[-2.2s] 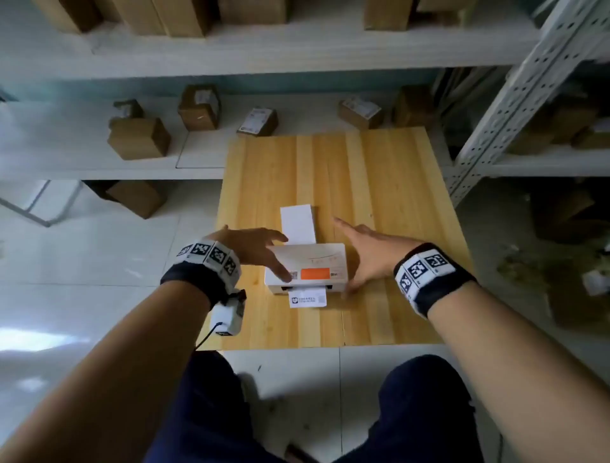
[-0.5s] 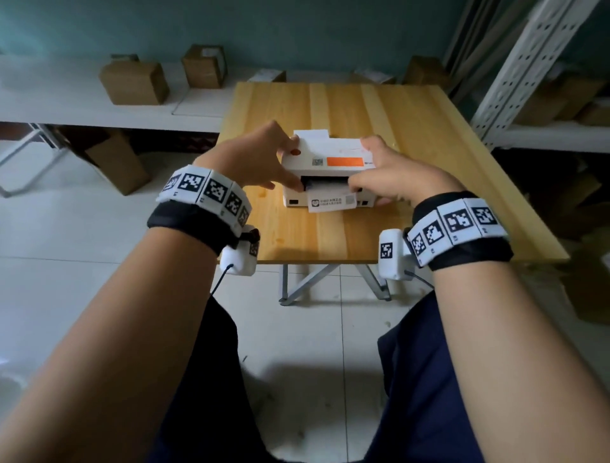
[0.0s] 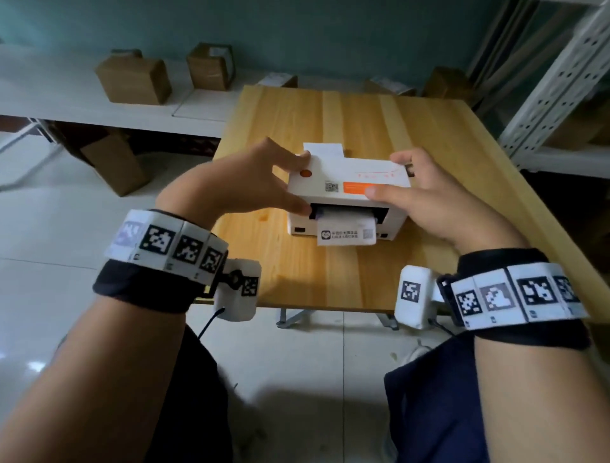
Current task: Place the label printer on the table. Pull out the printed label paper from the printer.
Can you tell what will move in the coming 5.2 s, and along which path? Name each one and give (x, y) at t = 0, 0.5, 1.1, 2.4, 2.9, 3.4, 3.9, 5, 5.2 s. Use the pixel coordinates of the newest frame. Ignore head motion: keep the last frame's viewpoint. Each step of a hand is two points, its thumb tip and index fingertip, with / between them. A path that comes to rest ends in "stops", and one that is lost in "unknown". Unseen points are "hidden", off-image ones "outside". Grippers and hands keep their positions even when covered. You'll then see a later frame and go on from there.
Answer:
left hand: (305, 210)/(304, 151) (309, 210)/(310, 147) (306, 209)/(308, 155) (282, 186)/(305, 159) (287, 178)/(307, 155) (287, 177)/(304, 158) stops
right hand: (366, 187)/(386, 156) (382, 180)/(392, 150) (378, 196)/(392, 148) (395, 217)/(390, 155) (403, 184)/(390, 159) (401, 186)/(385, 164) (399, 191)/(387, 173) (367, 268)/(356, 242) (363, 261)/(356, 242)

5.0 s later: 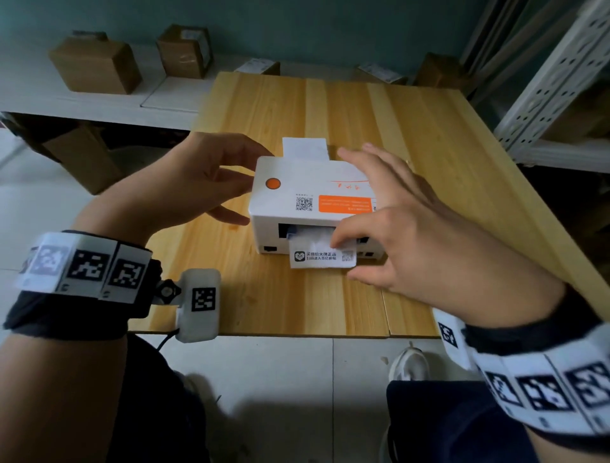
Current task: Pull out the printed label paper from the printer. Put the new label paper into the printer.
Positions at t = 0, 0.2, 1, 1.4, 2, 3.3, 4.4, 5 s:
white label printer: (318, 202) (318, 203) (319, 202) (312, 222) (327, 205) stops
printed label with black logo: (321, 248) (320, 250) (324, 246) (355, 188) (385, 133) (396, 244) stops
label sheet with yellow mark: (305, 149) (305, 149) (305, 149) (305, 149) (305, 149) (305, 149) (302, 144) (308, 137)
right hand: (350, 290)/(338, 258) (347, 281)/(338, 258) (356, 250)/(362, 254) (401, 170)/(397, 172) (430, 148)/(427, 131) (431, 172)/(415, 158) (325, 172)/(315, 172) (340, 135)/(336, 175)

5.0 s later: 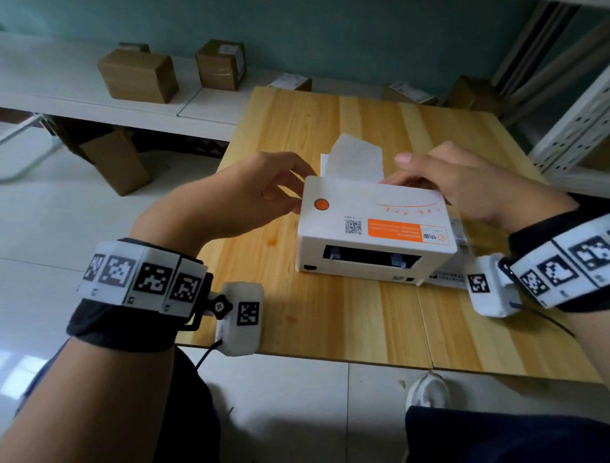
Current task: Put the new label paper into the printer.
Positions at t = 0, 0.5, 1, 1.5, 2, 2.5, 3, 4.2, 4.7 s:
label sheet with yellow mark: (356, 159) (369, 149) (384, 147) (370, 152) (373, 157) (374, 153) (366, 152) (367, 157) (371, 157)
left hand: (298, 203)/(315, 185) (328, 246)/(323, 182) (327, 253)/(320, 185) (321, 259)/(336, 166) (326, 255)/(340, 191) (330, 256)/(341, 208) (342, 245)/(340, 211) (357, 221)/(348, 216) (357, 218)/(354, 213)
right hand: (391, 160)/(380, 198) (411, 161)/(397, 185) (428, 170)/(418, 193) (430, 164)/(409, 193) (428, 175)/(420, 206) (436, 172)/(419, 204) (476, 152)/(406, 182) (460, 157)/(400, 191) (459, 162)/(402, 191)

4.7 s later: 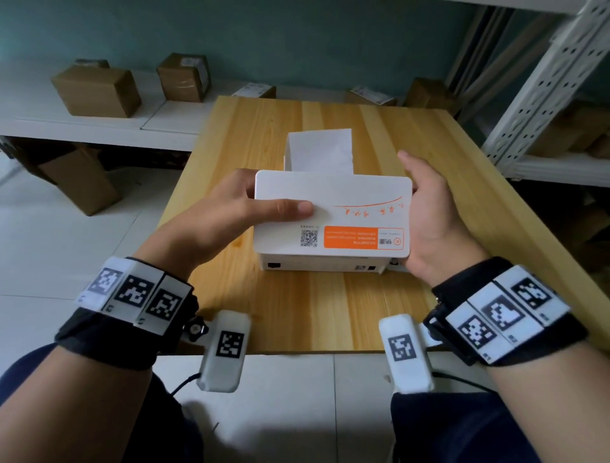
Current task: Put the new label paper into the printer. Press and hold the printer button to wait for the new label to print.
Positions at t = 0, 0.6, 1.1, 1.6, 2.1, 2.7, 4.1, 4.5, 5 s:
right hand: (402, 152)/(355, 183) (362, 177)/(353, 181) (361, 172)/(348, 189) (361, 172)/(349, 185) (361, 173)/(345, 190) (361, 173)/(345, 188) (370, 172)/(348, 190) stops

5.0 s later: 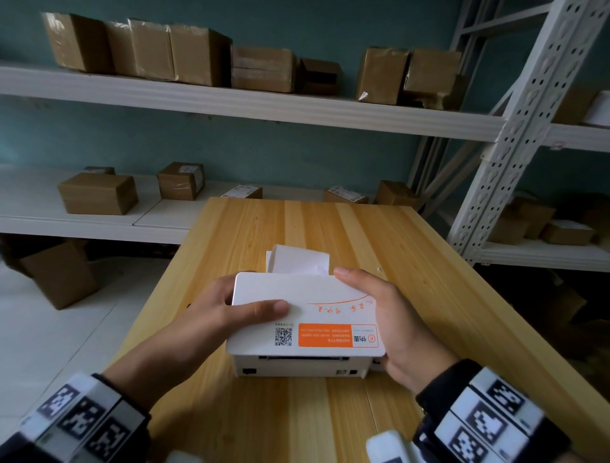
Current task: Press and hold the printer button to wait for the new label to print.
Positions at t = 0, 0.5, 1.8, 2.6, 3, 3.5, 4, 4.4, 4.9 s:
label sheet with yellow mark: (300, 261) (303, 260) (309, 261) (303, 263) (302, 264) (301, 265) (302, 267) (298, 267) (306, 367)
left hand: (282, 305)/(284, 295) (284, 311)/(286, 300) (279, 309)/(292, 306) (283, 308)/(292, 298) (283, 308)/(287, 285) (282, 311)/(290, 292) (280, 313)/(295, 307) stops

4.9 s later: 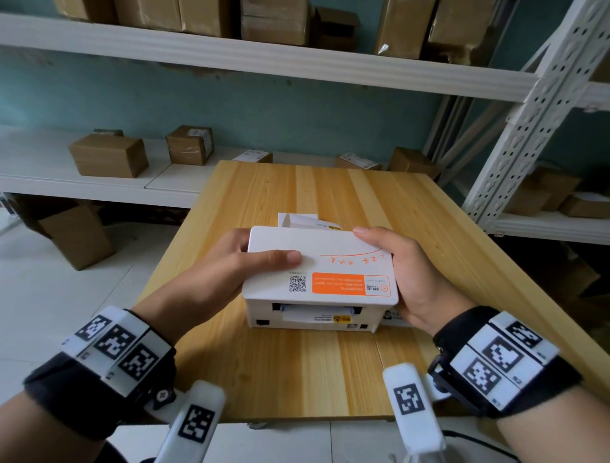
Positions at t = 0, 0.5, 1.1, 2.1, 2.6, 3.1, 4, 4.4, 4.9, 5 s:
right hand: (353, 231)/(338, 252) (354, 232)/(334, 248) (354, 233)/(334, 250) (354, 241)/(338, 255) (350, 240)/(337, 257) (352, 240)/(334, 255) (344, 241)/(332, 257) stops

